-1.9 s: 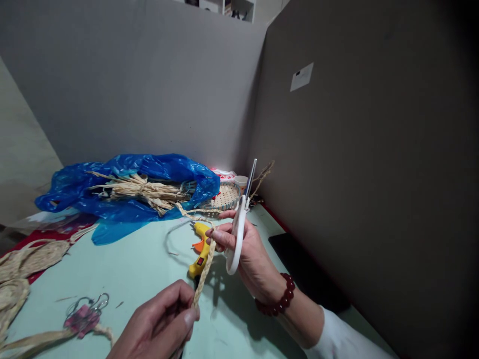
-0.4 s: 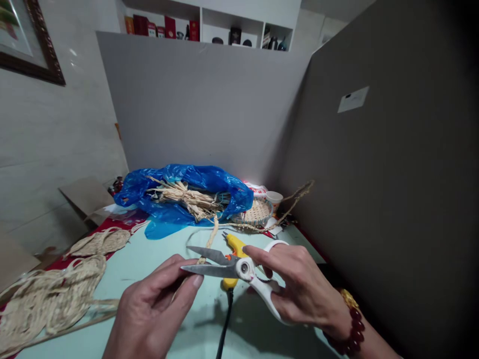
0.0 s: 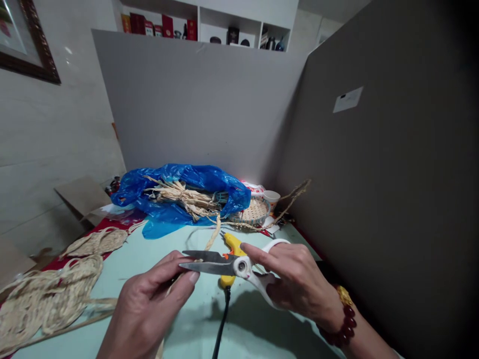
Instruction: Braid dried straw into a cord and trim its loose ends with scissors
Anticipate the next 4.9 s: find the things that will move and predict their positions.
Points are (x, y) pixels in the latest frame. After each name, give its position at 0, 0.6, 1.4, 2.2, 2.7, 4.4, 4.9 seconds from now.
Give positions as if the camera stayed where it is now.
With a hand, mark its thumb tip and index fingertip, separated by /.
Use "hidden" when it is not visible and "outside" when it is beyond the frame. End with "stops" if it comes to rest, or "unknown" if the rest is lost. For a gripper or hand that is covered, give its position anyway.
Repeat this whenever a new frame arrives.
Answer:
white-handled scissors: (242, 266) (239, 266) (248, 264) (245, 265) (245, 266) (267, 236) (275, 235)
braided straw cord: (209, 245) (208, 246) (199, 245) (201, 247) (202, 246) (234, 272) (242, 271)
left hand: (201, 268)/(203, 261) (203, 265)/(203, 275) (197, 267)/(197, 266) (192, 265)/(193, 262) (193, 267)/(193, 266) unknown
right hand: (278, 275)/(243, 252) (271, 275)/(241, 253) (267, 267)/(244, 248) (275, 270)/(245, 253) (271, 272)/(243, 252) (242, 258)/(255, 243) (244, 265)/(258, 239)

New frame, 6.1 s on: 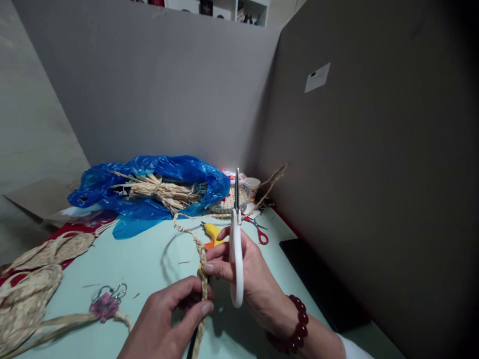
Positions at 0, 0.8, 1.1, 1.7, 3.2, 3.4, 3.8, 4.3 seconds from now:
white-handled scissors: (237, 227) (224, 238) (226, 243) (226, 234) (208, 267) (227, 236) (215, 255) (216, 259)
braided straw cord: (204, 273) (190, 278) (194, 276) (194, 277) (159, 273) (165, 269) (146, 276) (148, 252)
left hand: (216, 297)/(215, 307) (192, 273)/(187, 269) (196, 280)/(190, 272) (194, 280)/(193, 265) (163, 255)/(153, 242) (163, 258)/(159, 239) (151, 252)/(136, 236) (158, 259)/(140, 237)
right hand: (204, 271)/(223, 240) (188, 291)/(211, 252) (190, 284)/(212, 255) (200, 269)/(215, 246) (200, 295)/(207, 283) (207, 259)/(214, 248) (213, 277)/(214, 261) (224, 270)/(213, 252)

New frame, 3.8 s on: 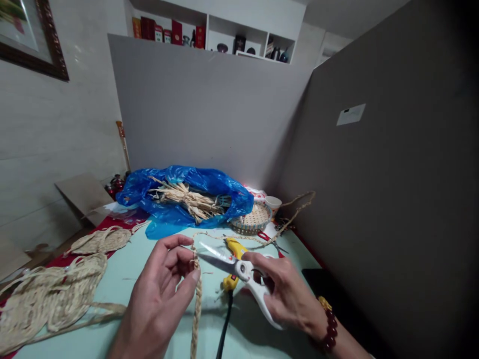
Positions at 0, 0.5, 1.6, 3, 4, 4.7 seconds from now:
white-handled scissors: (244, 270) (245, 275) (242, 277) (242, 280) (263, 257) (260, 260)
braided straw cord: (198, 279) (198, 258) (196, 254) (198, 257) (238, 279) (234, 285)
left hand: (204, 258)/(187, 241) (205, 265)/(192, 243) (202, 266)/(195, 244) (203, 269)/(198, 247) (243, 295)/(235, 295) (240, 299)/(228, 314)
right hand: (242, 292)/(242, 277) (252, 287)/(241, 267) (246, 291)/(245, 282) (243, 309)/(247, 296) (243, 281)/(247, 257) (238, 286)/(245, 263)

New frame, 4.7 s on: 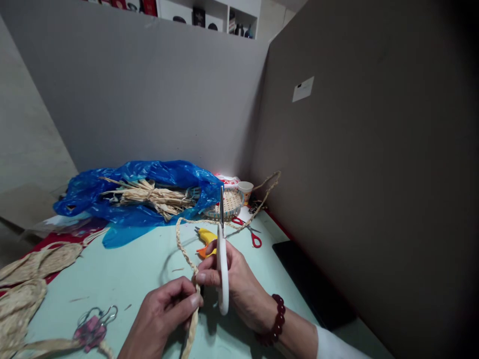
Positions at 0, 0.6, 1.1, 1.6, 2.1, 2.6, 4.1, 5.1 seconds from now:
white-handled scissors: (222, 247) (227, 243) (230, 238) (203, 267) (205, 262) (206, 262) (221, 248) (223, 246)
braided straw cord: (197, 279) (200, 277) (201, 277) (153, 294) (160, 278) (160, 280) (173, 278) (202, 277)
left hand: (204, 291)/(194, 309) (206, 286)/(201, 300) (206, 288)/(207, 295) (167, 269)/(168, 278) (171, 267)/(169, 285) (170, 266)/(170, 277) (183, 269)/(179, 280) (204, 286)/(199, 303)
right hand: (195, 280)/(210, 254) (199, 273)/(214, 251) (203, 262)/(217, 243) (218, 282)/(212, 268) (221, 278)/(216, 262) (232, 274)/(216, 258) (202, 264)/(212, 253) (199, 279)/(207, 251)

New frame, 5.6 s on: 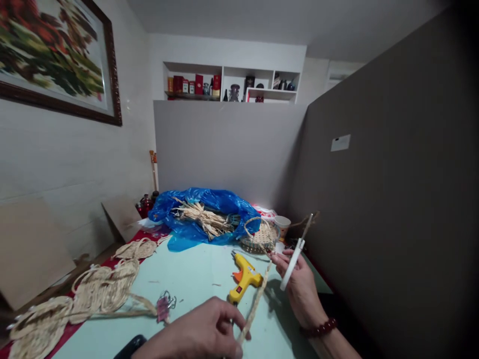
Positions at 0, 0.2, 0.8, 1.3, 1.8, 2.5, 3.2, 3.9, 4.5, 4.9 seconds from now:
white-handled scissors: (299, 248) (309, 255) (310, 254) (306, 256) (277, 260) (267, 265) (270, 262) (267, 263) (270, 263) (271, 262)
braided straw cord: (260, 293) (269, 294) (265, 261) (250, 267) (250, 278) (243, 279) (245, 284) (246, 286) (243, 283) (244, 283)
pink binder clip: (163, 307) (163, 307) (223, 265) (244, 255) (229, 265) stops
left hand: outside/(251, 339) outside (219, 227)/(231, 231) (218, 237)/(222, 233) unknown
right hand: (273, 254)/(284, 252) (286, 250)/(298, 251) (294, 244)/(298, 246) (285, 248)/(296, 249) (255, 265)/(267, 261) (246, 274)/(256, 269) (252, 273)/(257, 263) stops

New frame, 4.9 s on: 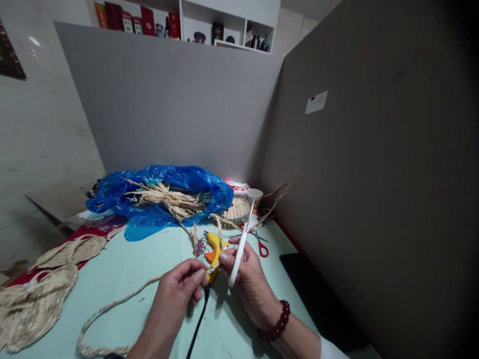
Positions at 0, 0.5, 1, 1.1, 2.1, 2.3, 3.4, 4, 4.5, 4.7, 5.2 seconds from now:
white-handled scissors: (243, 239) (240, 241) (235, 241) (238, 243) (249, 238) (243, 245) (230, 246) (218, 259) (215, 259) stops
braided straw cord: (214, 267) (217, 269) (214, 271) (214, 271) (215, 268) (211, 265) (196, 258) (184, 253) (185, 265) (186, 265) (183, 252)
left hand: (212, 268)/(209, 274) (217, 273)/(216, 284) (216, 275)/(218, 289) (215, 274)/(216, 290) (214, 274)/(220, 282) (213, 272)/(213, 285) (202, 257)/(200, 267) (187, 252)/(187, 256) (181, 252)/(182, 255) (182, 250)/(180, 259) (185, 251)/(184, 256)
right hand: (223, 253)/(232, 242) (221, 256)/(228, 245) (217, 264)/(223, 247) (216, 263)/(226, 247) (217, 258)/(231, 242) (212, 265)/(225, 250) (221, 268)/(223, 254) (238, 276)/(222, 251) (239, 273)/(220, 250) (239, 274)/(221, 252) (222, 275)/(219, 265)

